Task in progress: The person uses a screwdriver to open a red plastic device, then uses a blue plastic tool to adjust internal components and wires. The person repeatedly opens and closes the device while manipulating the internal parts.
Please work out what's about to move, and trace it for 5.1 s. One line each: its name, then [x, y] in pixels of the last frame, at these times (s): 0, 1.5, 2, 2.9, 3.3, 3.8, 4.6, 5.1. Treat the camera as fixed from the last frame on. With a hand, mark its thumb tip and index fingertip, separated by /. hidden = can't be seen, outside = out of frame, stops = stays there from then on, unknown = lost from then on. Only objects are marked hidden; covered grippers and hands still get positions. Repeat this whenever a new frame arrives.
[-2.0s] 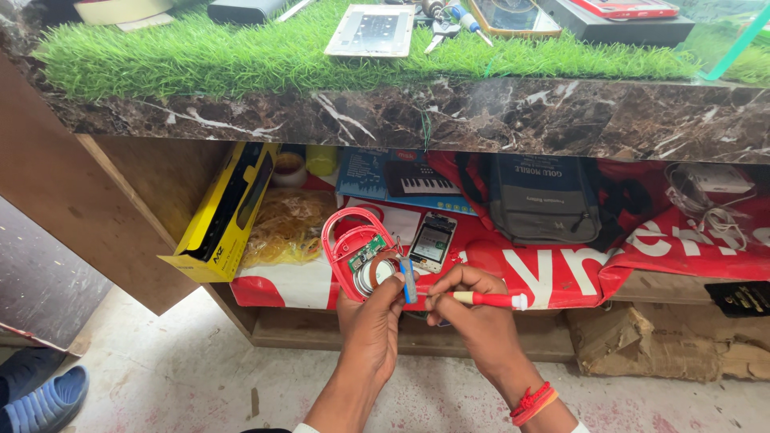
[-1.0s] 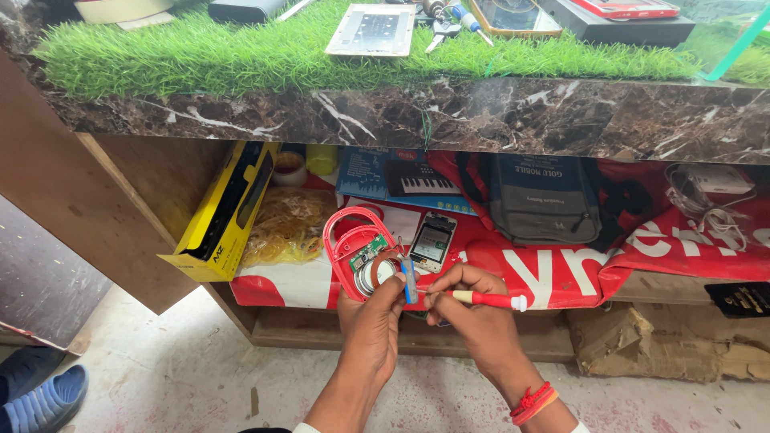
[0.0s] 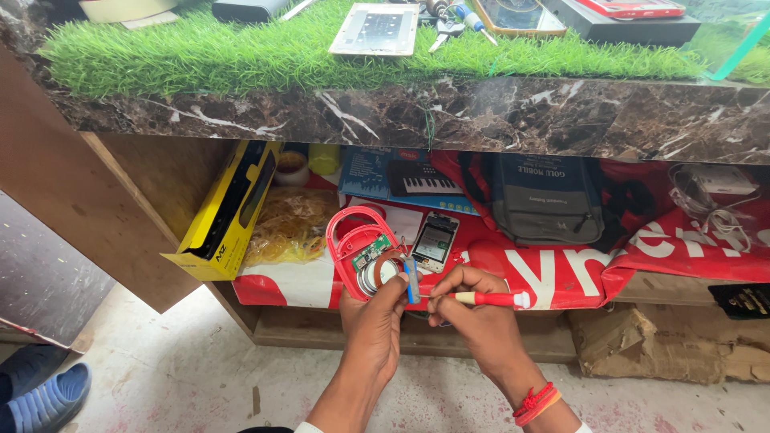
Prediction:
opened red plastic speaker with blue battery: [366, 255] [366, 255] [366, 255] [364, 255] [372, 255] [376, 255] [377, 253] [360, 235]
red and white screwdriver: [482, 298] [481, 298] [481, 300] [477, 301] [496, 293] [484, 292] [489, 290] [466, 262]
left hand: [403, 277]/[388, 253] [405, 279]/[390, 255] [404, 277]/[389, 255] [400, 277]/[391, 254] [407, 281]/[395, 255] [412, 284]/[400, 258] [413, 283]/[401, 255] [395, 258]/[379, 230]
right hand: [436, 298]/[436, 296] [438, 299]/[436, 297] [436, 303]/[435, 298] [435, 306]/[433, 302] [455, 276]/[453, 273] [445, 283]/[447, 279] [446, 278]/[453, 278] [441, 234]/[422, 235]

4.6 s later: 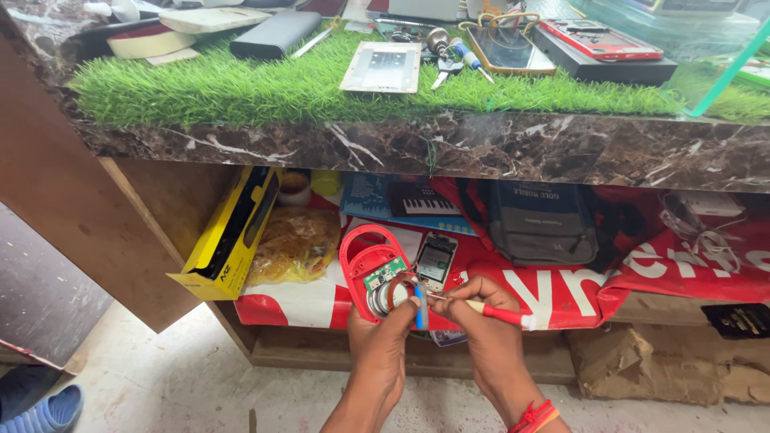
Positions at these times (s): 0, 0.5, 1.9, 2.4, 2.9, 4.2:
opened red plastic speaker with blue battery: [378, 273] [361, 256] [368, 275] [390, 275] [387, 273] [392, 293]
red and white screwdriver: [487, 310] [465, 283] [463, 282] [494, 296] [485, 298] [467, 331]
left hand: [413, 303]/[401, 276] [396, 278]/[380, 251] [404, 290]/[392, 270] [427, 293]/[420, 273] [418, 296]/[414, 273] [366, 289]/[409, 286]
right hand: [446, 298]/[452, 298] [441, 256]/[422, 256] [425, 273]/[424, 263] [455, 283]/[452, 275] [449, 285]/[443, 274] [418, 334]/[441, 290]

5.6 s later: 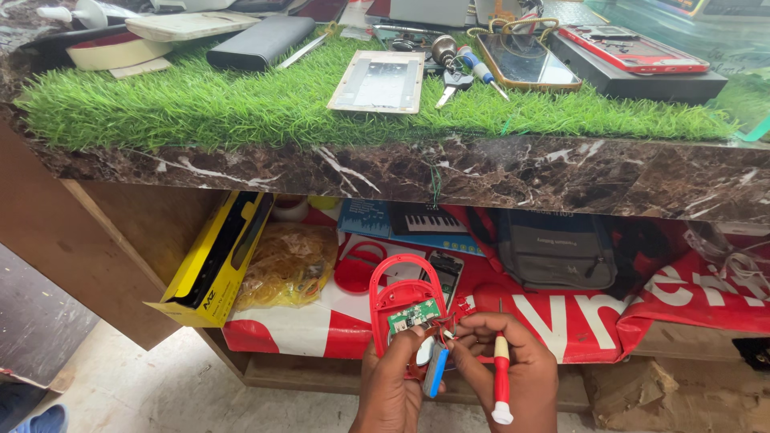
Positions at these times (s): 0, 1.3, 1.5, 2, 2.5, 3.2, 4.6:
left hand: [413, 327]/[427, 315] [421, 328]/[423, 313] [420, 328]/[425, 315] [420, 327]/[425, 316] [422, 325]/[425, 311] [423, 328]/[425, 313] [430, 329]/[428, 310]

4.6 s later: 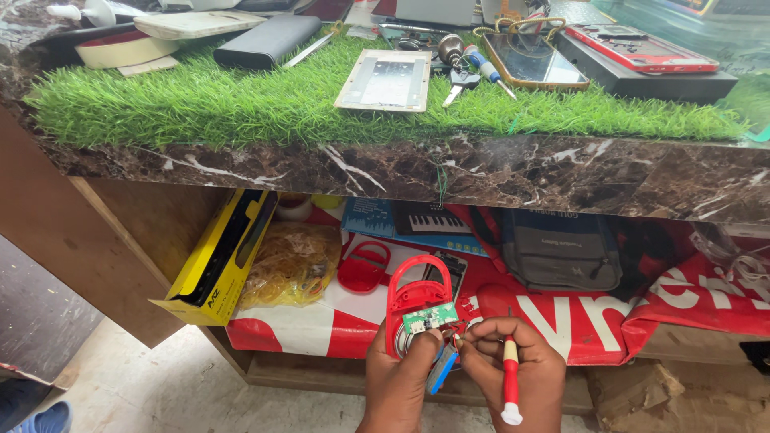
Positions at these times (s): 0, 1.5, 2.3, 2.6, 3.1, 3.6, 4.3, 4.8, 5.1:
opened red plastic speaker with blue battery: [421, 312] [418, 311] [414, 312] [406, 312] [414, 312] [403, 318] [392, 314] [397, 311] [410, 314]
red and white screwdriver: [510, 367] [509, 365] [503, 369] [516, 360] [517, 353] [510, 354] [526, 355] [480, 355] [485, 353]
left hand: [433, 329]/[431, 309] [430, 328]/[432, 313] [426, 326]/[426, 310] [415, 321]/[427, 314] [424, 324]/[430, 312] [407, 323]/[428, 321] [384, 316]/[419, 312] [374, 316]/[420, 302] [392, 325]/[428, 313]
right hand: [465, 346]/[474, 330] [466, 344]/[473, 328] [462, 343]/[473, 332] [468, 343]/[473, 328] [468, 343]/[470, 329] [460, 337]/[463, 326] [503, 318]/[474, 314] [420, 367]/[451, 306] [433, 353]/[455, 307]

